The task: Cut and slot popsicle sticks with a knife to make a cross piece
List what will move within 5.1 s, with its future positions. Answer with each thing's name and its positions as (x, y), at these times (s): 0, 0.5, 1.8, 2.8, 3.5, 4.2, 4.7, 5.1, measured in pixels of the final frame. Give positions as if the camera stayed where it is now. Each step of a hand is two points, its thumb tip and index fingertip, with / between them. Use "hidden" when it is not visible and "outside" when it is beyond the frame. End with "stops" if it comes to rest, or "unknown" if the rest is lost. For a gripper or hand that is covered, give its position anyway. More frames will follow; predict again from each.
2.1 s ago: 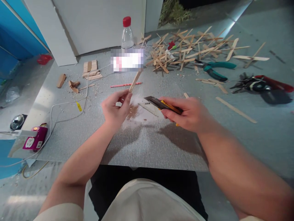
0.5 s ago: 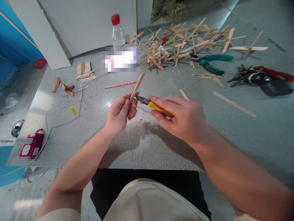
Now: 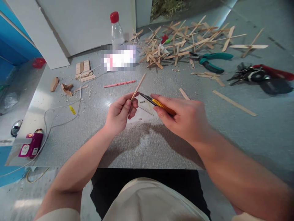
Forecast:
yellow and black utility knife: (162, 106) (162, 102) (154, 107) (157, 109) (158, 107) (158, 109) (160, 105) (158, 102)
slotted popsicle stick: (138, 88) (143, 88) (145, 99) (147, 103) (147, 103) (146, 100) (143, 96) (133, 102)
left hand: (134, 100)/(140, 95) (134, 105)/(140, 95) (135, 112)/(131, 114) (135, 111)/(131, 113) (137, 113)/(133, 112) (136, 109)/(131, 110) (131, 106)/(135, 102) (126, 104)/(126, 107)
right hand: (156, 108)/(148, 98) (156, 107)/(149, 101) (154, 110)/(148, 107) (155, 113)/(152, 113) (156, 111)/(151, 112) (153, 111)/(148, 111) (157, 108)/(154, 107) (156, 105)/(155, 106)

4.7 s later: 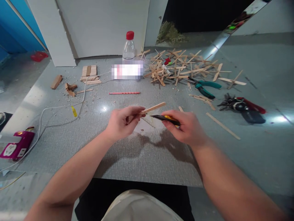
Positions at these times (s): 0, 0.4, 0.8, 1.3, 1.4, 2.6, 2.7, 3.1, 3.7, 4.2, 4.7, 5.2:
yellow and black utility knife: (168, 119) (164, 116) (167, 113) (167, 112) (166, 112) (186, 111) stops
slotted popsicle stick: (153, 109) (138, 112) (132, 104) (142, 107) (142, 108) (147, 107) (148, 107) (149, 109) (149, 110) (141, 105) (145, 105) (142, 107)
short popsicle stick: (181, 109) (181, 109) (181, 109) (181, 109) (181, 109) (159, 116) (157, 118) (153, 120) (152, 119) (160, 115) (175, 106) (187, 110)
left hand: (140, 117)/(143, 113) (131, 113)/(130, 116) (128, 113)/(131, 109) (139, 116)/(136, 113) (139, 116)/(136, 113) (147, 116)/(143, 114) (148, 117)/(144, 115) (148, 118)/(145, 116) (143, 119)/(146, 116) (142, 113)/(138, 108) (147, 115)/(139, 110) (146, 117)/(138, 115)
right hand: (162, 121)/(160, 120) (161, 118)/(159, 119) (162, 116)/(161, 116) (162, 115)/(162, 115) (162, 114)/(162, 115) (160, 119)/(159, 113) (155, 125)/(154, 117) (153, 126)/(150, 121) (151, 125)/(147, 123) (158, 118)/(158, 116) (174, 110)/(172, 105) (167, 110)/(166, 108)

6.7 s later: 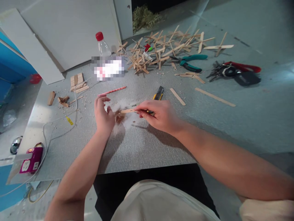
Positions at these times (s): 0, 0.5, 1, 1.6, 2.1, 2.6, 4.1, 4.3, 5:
slotted popsicle stick: (128, 111) (132, 111) (131, 111) (131, 112) (132, 112) (131, 109) (133, 112) (133, 114) (135, 109)
left hand: (109, 105)/(111, 103) (128, 113)/(128, 112) (129, 113)/(131, 113) (129, 114)/(130, 113) (128, 114)/(129, 114) (117, 107)/(121, 106) (129, 114)/(131, 115) (128, 115)/(131, 115) (128, 114)/(134, 111)
right hand: (139, 111)/(134, 113) (139, 112)/(134, 113) (137, 113)/(132, 115) (139, 112)/(134, 115) (139, 113)/(134, 116) (142, 109)/(138, 111) (138, 114)/(134, 116) (138, 116)/(133, 119) (141, 111)/(137, 112)

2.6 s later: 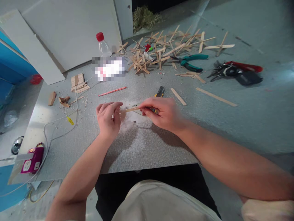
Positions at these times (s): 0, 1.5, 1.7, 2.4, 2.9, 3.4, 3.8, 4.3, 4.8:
yellow and black utility knife: (159, 95) (159, 95) (159, 95) (159, 95) (159, 95) (154, 101) (153, 98) (137, 110) (138, 109)
slotted popsicle stick: (131, 109) (134, 112) (134, 114) (136, 109) (135, 111) (126, 102) (119, 101) (121, 101) (119, 99)
left hand: (118, 107)/(121, 106) (130, 114)/(131, 115) (128, 115)/(132, 115) (129, 114)/(134, 111) (130, 114)/(133, 113) (130, 113)/(127, 110) (124, 109)/(121, 107) stops
right hand: (142, 109)/(139, 111) (139, 114)/(134, 116) (139, 116)/(134, 119) (142, 111)/(138, 112) (142, 111)/(137, 113) (150, 101)/(158, 91) (152, 101)/(150, 97) (134, 114)/(139, 110) (133, 114)/(141, 110)

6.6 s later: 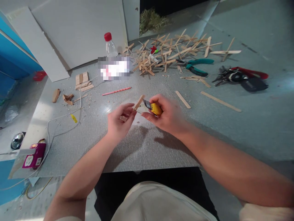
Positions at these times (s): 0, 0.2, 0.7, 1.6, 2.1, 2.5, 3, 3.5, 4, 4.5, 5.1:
yellow and black utility knife: (155, 108) (160, 104) (159, 107) (158, 110) (159, 111) (159, 111) (160, 111) (158, 111) (159, 109) (160, 109) (158, 109)
slotted popsicle stick: (138, 104) (144, 111) (141, 112) stops
left hand: (135, 112)/(135, 109) (139, 116)/(145, 114) (135, 117)/(140, 119) (135, 114)/(136, 116) (135, 115)/(136, 117) (135, 115)/(135, 118) (134, 116)/(135, 119) (137, 114)/(135, 106) (138, 116)/(136, 112) stops
right hand: (140, 113)/(149, 106) (147, 107)/(149, 101) (146, 108)/(149, 109) (145, 111)/(148, 111) (146, 113)/(147, 112) (146, 114)/(147, 112) (146, 114)/(147, 112) (146, 113)/(147, 111) (147, 111)/(149, 109) stops

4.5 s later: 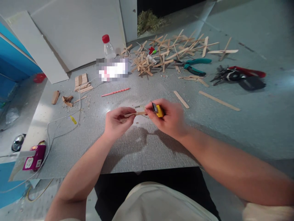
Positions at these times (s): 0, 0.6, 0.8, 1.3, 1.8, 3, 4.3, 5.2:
yellow and black utility knife: (158, 110) (156, 110) (155, 110) (153, 107) (148, 106) (175, 92) (155, 96) (167, 92)
slotted popsicle stick: (138, 114) (138, 113) (138, 114) (136, 113) (131, 109) (119, 100) (119, 100) hidden
left hand: (134, 116)/(135, 113) (135, 116)/(134, 114) (134, 117)/(135, 114) (135, 117)/(135, 111) (125, 112)/(127, 112) (131, 117)/(135, 115) (125, 112)/(124, 117) (116, 96)/(113, 91)
right hand: (147, 112)/(147, 110) (145, 112)/(145, 109) (145, 111)/(146, 109) (144, 109)/(145, 108) (142, 109)/(142, 106) (169, 97)/(174, 94) (156, 100)/(155, 97) (136, 112)/(137, 111)

